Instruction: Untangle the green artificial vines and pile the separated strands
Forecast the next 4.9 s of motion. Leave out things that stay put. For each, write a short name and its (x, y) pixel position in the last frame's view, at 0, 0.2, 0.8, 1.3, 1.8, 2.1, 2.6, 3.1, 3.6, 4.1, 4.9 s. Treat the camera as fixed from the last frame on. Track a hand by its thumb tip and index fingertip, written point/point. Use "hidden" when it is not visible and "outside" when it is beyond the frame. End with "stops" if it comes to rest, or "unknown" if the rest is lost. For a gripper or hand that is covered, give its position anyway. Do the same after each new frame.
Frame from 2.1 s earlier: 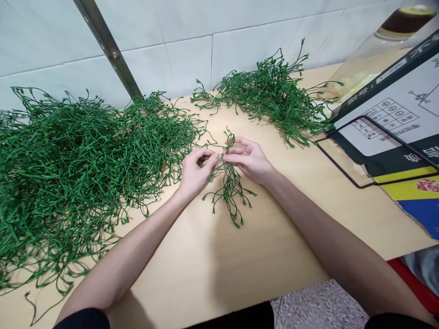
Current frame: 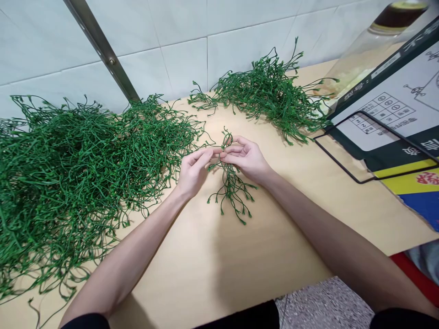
small bunch of green artificial vines: (230, 177) (230, 177) (236, 175) stops
left hand: (217, 151)/(221, 152) (214, 149)/(217, 145) (221, 160)/(206, 139) (214, 157)/(215, 153) (220, 157)/(219, 156) (223, 160)/(225, 152) (218, 161)/(217, 142) (219, 160)/(216, 149) (219, 160)/(218, 150) (210, 162)/(208, 144) (216, 155)/(208, 150)

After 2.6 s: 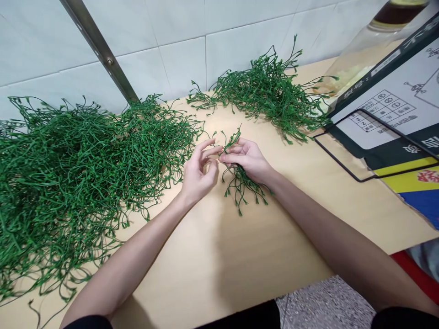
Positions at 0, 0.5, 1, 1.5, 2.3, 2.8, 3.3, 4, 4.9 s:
left hand: (218, 161)/(216, 141) (218, 159)/(215, 148) (218, 159)/(217, 150) (209, 161)/(207, 143) (215, 155)/(207, 149) (224, 161)/(221, 156) (220, 158)/(224, 155) (220, 159)/(210, 143) (220, 158)/(219, 159)

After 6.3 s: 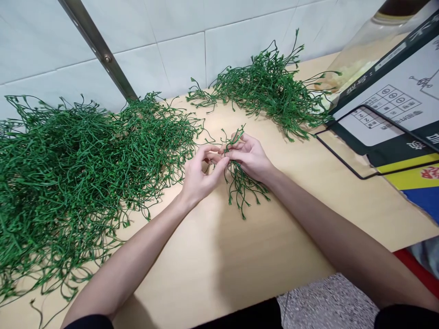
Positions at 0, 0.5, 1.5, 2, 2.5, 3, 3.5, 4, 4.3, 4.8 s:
small bunch of green artificial vines: (238, 173) (236, 174) (233, 175) (230, 176) (229, 176) stops
left hand: (226, 159)/(221, 151) (214, 155)/(214, 154) (218, 156)/(223, 153) (216, 152)/(215, 161) (220, 154)/(230, 155) (220, 156)/(222, 152) (218, 155)/(222, 147) (219, 154)/(218, 165) (219, 153)/(228, 157) (214, 155)/(215, 147)

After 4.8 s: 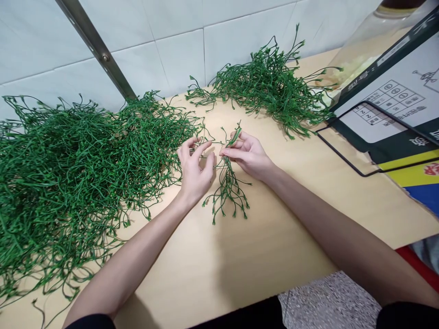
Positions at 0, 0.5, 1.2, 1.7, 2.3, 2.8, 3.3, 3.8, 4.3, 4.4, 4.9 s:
left hand: (214, 153)/(215, 146) (222, 156)/(220, 150) (217, 156)/(219, 153) (217, 155)/(216, 154) (225, 160)/(219, 145) (222, 158)/(215, 148) (226, 162)/(222, 144) (222, 156)/(203, 126) (202, 146)/(196, 129) (204, 146)/(195, 131) (214, 151)/(195, 135)

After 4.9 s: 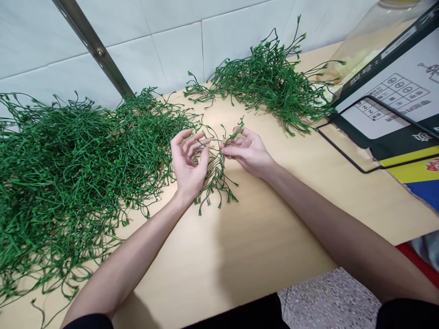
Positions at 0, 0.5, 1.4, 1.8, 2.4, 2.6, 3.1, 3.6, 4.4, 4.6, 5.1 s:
small bunch of green artificial vines: (219, 168) (220, 169) (222, 168) (221, 167) (221, 169) (222, 169) (225, 170) (227, 170) (228, 170) (229, 168) (230, 166)
left hand: (213, 148)/(193, 133) (216, 149)/(199, 127) (223, 158)/(225, 150) (218, 149)/(217, 149) (217, 153)/(215, 149) (217, 152)/(213, 147) (220, 152)/(215, 148) (217, 154)/(217, 150) (213, 151)/(215, 145) (216, 152)/(215, 147) (214, 151)/(214, 152)

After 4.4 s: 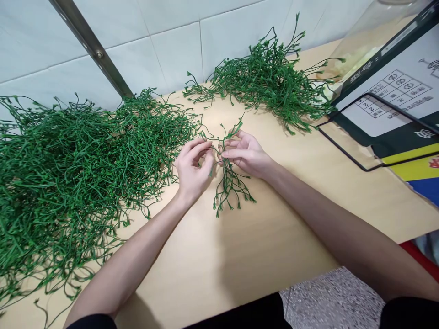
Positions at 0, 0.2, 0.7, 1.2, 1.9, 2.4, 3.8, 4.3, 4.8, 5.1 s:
small bunch of green artificial vines: (228, 169) (230, 168) (230, 165) (230, 164) (225, 163) (223, 163) (223, 162) (233, 169) (236, 167) (238, 167)
left hand: (212, 150)/(215, 145) (216, 152)/(215, 147) (214, 151)/(214, 152) (202, 143)/(207, 152) (225, 155)/(220, 144) (219, 153)/(215, 142) (207, 151)/(220, 167) (224, 155)/(217, 153) (225, 156)/(221, 153) (226, 156)/(224, 152)
right hand: (222, 156)/(229, 135) (223, 154)/(230, 134) (225, 151)/(236, 131) (224, 151)/(237, 131) (223, 150)/(237, 131) (224, 149)/(235, 133) (223, 146)/(235, 132) (222, 149)/(231, 134) stops

